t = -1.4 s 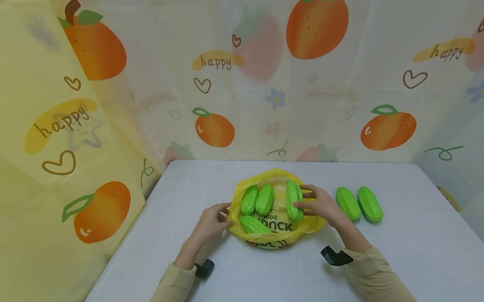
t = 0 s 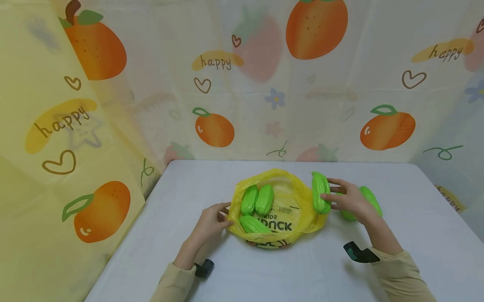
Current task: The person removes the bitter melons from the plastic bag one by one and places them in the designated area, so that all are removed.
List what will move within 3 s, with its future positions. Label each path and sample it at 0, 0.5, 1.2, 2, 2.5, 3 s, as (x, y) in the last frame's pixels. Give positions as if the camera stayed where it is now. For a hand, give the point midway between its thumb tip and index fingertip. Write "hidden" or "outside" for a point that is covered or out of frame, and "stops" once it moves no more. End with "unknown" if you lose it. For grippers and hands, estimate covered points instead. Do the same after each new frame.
green bitter melon: (321, 193) (331, 193) (348, 192) (369, 193) (380, 196) (389, 199)
right hand: (318, 186) (328, 187) (347, 187) (368, 188) (379, 191) (388, 194)

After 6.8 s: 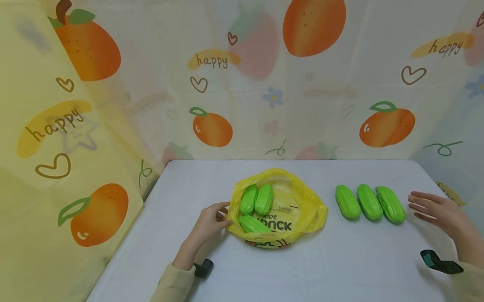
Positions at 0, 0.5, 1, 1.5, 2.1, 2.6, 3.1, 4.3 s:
right hand: (405, 194) (391, 190) (370, 187) (346, 184) (315, 184) (292, 191) (274, 200) (255, 220)

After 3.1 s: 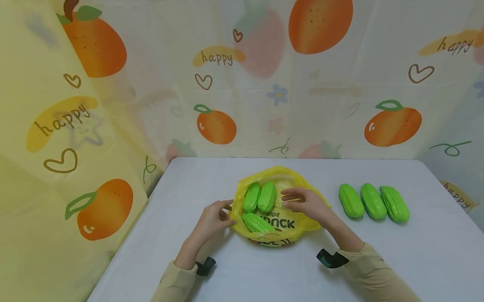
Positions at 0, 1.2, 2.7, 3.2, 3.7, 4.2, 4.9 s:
green bitter melon: (258, 224) (258, 224) (257, 225) (256, 224) (260, 218) (267, 212) (276, 205)
right hand: (278, 198) (258, 218) (255, 225) (256, 223) (259, 215) (265, 209) (274, 202)

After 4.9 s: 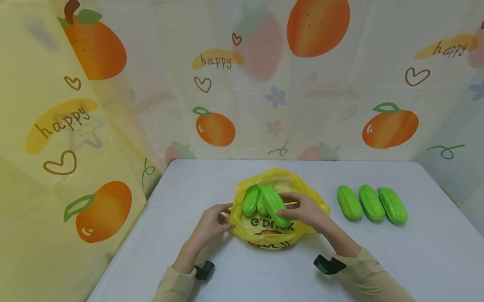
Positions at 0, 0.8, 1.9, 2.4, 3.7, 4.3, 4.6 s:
green bitter melon: (275, 206) (289, 207) (309, 210) (318, 213) (345, 234) (356, 240) (363, 243)
right hand: (273, 203) (287, 202) (307, 206) (315, 209) (343, 229) (355, 235) (362, 237)

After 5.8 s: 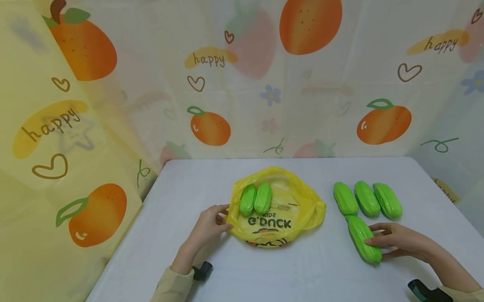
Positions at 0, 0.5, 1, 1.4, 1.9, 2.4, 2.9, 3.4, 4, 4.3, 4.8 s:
right hand: (363, 234) (362, 234) (362, 234) (363, 230) (362, 215) (341, 199) (319, 189) (299, 186) (279, 187) (270, 188) (263, 188)

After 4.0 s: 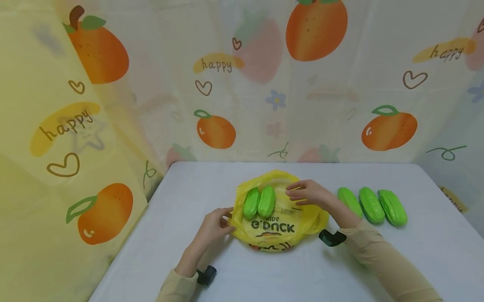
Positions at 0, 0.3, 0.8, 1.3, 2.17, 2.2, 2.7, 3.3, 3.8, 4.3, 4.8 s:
green bitter melon: (266, 202) (266, 202) (266, 202) (266, 202) (266, 204) (266, 204) (267, 205) (270, 205) (273, 204) (278, 203) (286, 199)
right hand: (282, 190) (274, 191) (267, 191) (266, 193) (264, 198) (264, 198) (265, 199) (268, 199) (271, 198) (275, 197) (284, 193)

